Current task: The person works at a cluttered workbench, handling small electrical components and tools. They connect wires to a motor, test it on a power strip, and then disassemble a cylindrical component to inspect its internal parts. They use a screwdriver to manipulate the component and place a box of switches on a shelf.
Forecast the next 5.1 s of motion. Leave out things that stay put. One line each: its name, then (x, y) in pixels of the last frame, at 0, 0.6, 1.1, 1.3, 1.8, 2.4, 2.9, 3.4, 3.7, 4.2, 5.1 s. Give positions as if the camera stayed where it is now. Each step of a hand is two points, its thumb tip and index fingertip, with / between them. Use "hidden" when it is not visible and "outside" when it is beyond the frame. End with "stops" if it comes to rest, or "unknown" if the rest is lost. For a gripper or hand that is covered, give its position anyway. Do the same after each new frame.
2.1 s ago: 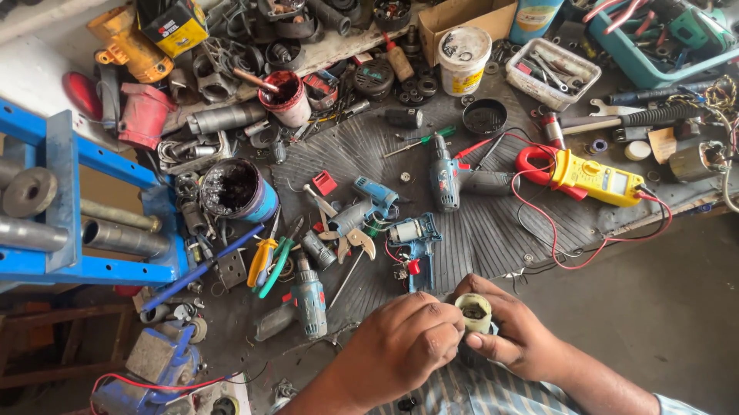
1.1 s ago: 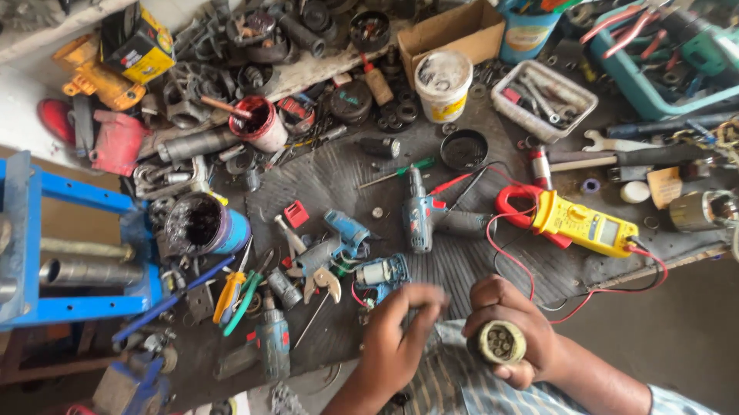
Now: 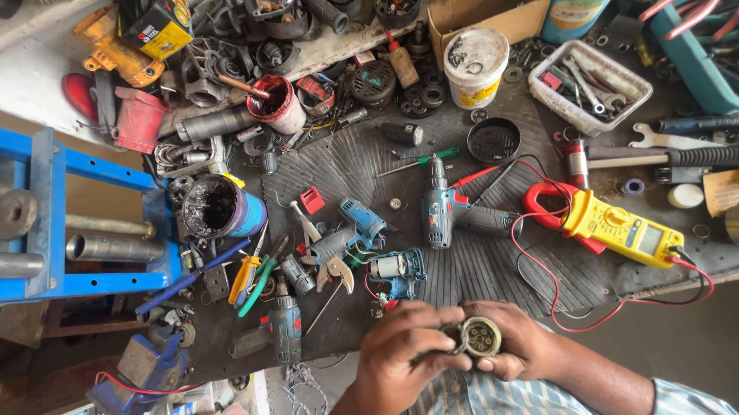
cream and black cylindrical drill gearbox: (480, 338) (467, 338) (471, 343) (469, 351) (471, 361) (473, 361) (472, 359) (473, 361) (473, 361) (473, 362) (485, 389)
small dark metal gear disc: (455, 337) (463, 343) (470, 346) hidden hidden hidden hidden hidden hidden hidden hidden
left hand: (465, 367)/(443, 342) (436, 365)/(454, 347) (445, 358)/(458, 353) (442, 368)/(450, 363) (446, 381)/(441, 378) (448, 380)/(446, 378) (454, 377)/(457, 369) (452, 381)/(456, 372) (453, 378)/(457, 373) (452, 379)/(458, 372) (472, 402)/(478, 371)
right hand: (481, 368)/(459, 331) (465, 366)/(455, 334) (470, 374)/(460, 341) (467, 383)/(457, 342) (469, 392)/(465, 353) (470, 391)/(462, 353) (472, 390)/(462, 351) (471, 392)/(458, 350) (471, 392)/(458, 350) (471, 393)/(460, 353) (485, 414)/(468, 371)

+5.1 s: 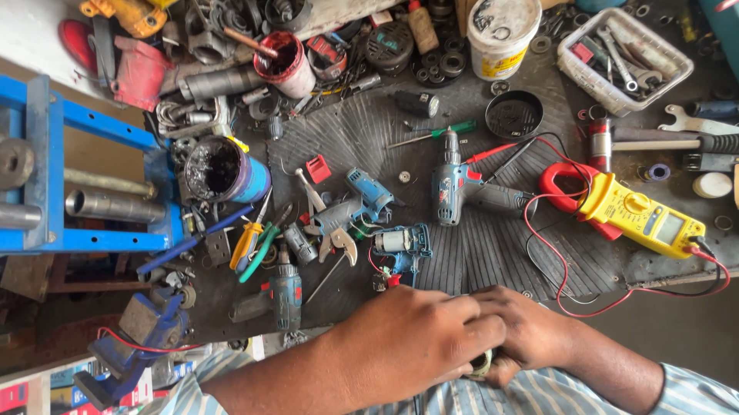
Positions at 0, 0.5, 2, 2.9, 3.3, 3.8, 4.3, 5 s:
cream and black cylindrical drill gearbox: (482, 361) (474, 364) (484, 301) (477, 296) (471, 300) (434, 326) (433, 362) (477, 316)
left hand: (471, 371)/(479, 341) (466, 373)/(459, 312) (469, 314)/(468, 300) (300, 249)/(294, 243) (273, 242)/(267, 234) (321, 245)/(314, 244) (297, 242)/(298, 237) (404, 295)/(366, 226)
right hand: (479, 384)/(465, 342) (480, 376)/(455, 339) (506, 298)/(472, 269) (473, 326)/(480, 278) (460, 326)/(470, 281) (424, 361)/(434, 316) (420, 401)/(433, 360) (464, 343)/(471, 309)

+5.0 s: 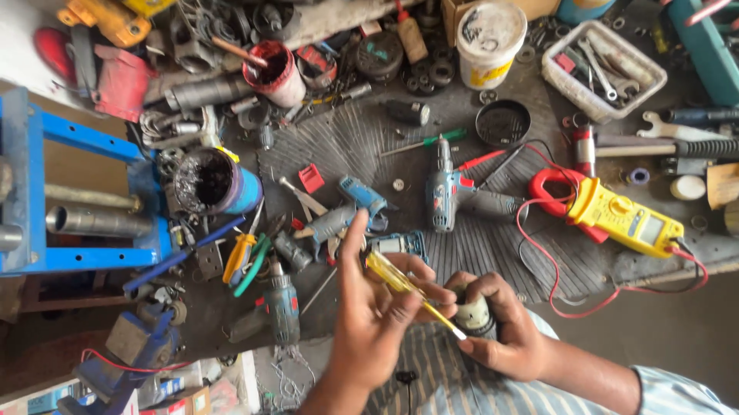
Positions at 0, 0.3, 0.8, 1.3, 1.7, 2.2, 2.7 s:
translucent yellow screwdriver: (406, 289) (423, 303) (418, 300) (416, 295) (408, 278) (410, 282) (415, 285)
left hand: (407, 299)/(366, 232) (440, 318)/(409, 260) (450, 319)/(409, 274) (435, 314)/(413, 278) (419, 279)/(401, 252) (421, 285)/(402, 259) (464, 343)/(439, 271)
right hand: (463, 343)/(469, 310) (472, 334)/(473, 300) (462, 331)/(463, 299) (460, 341)/(460, 312) (459, 341)/(461, 312) (460, 340)/(461, 310) (464, 345)/(481, 289)

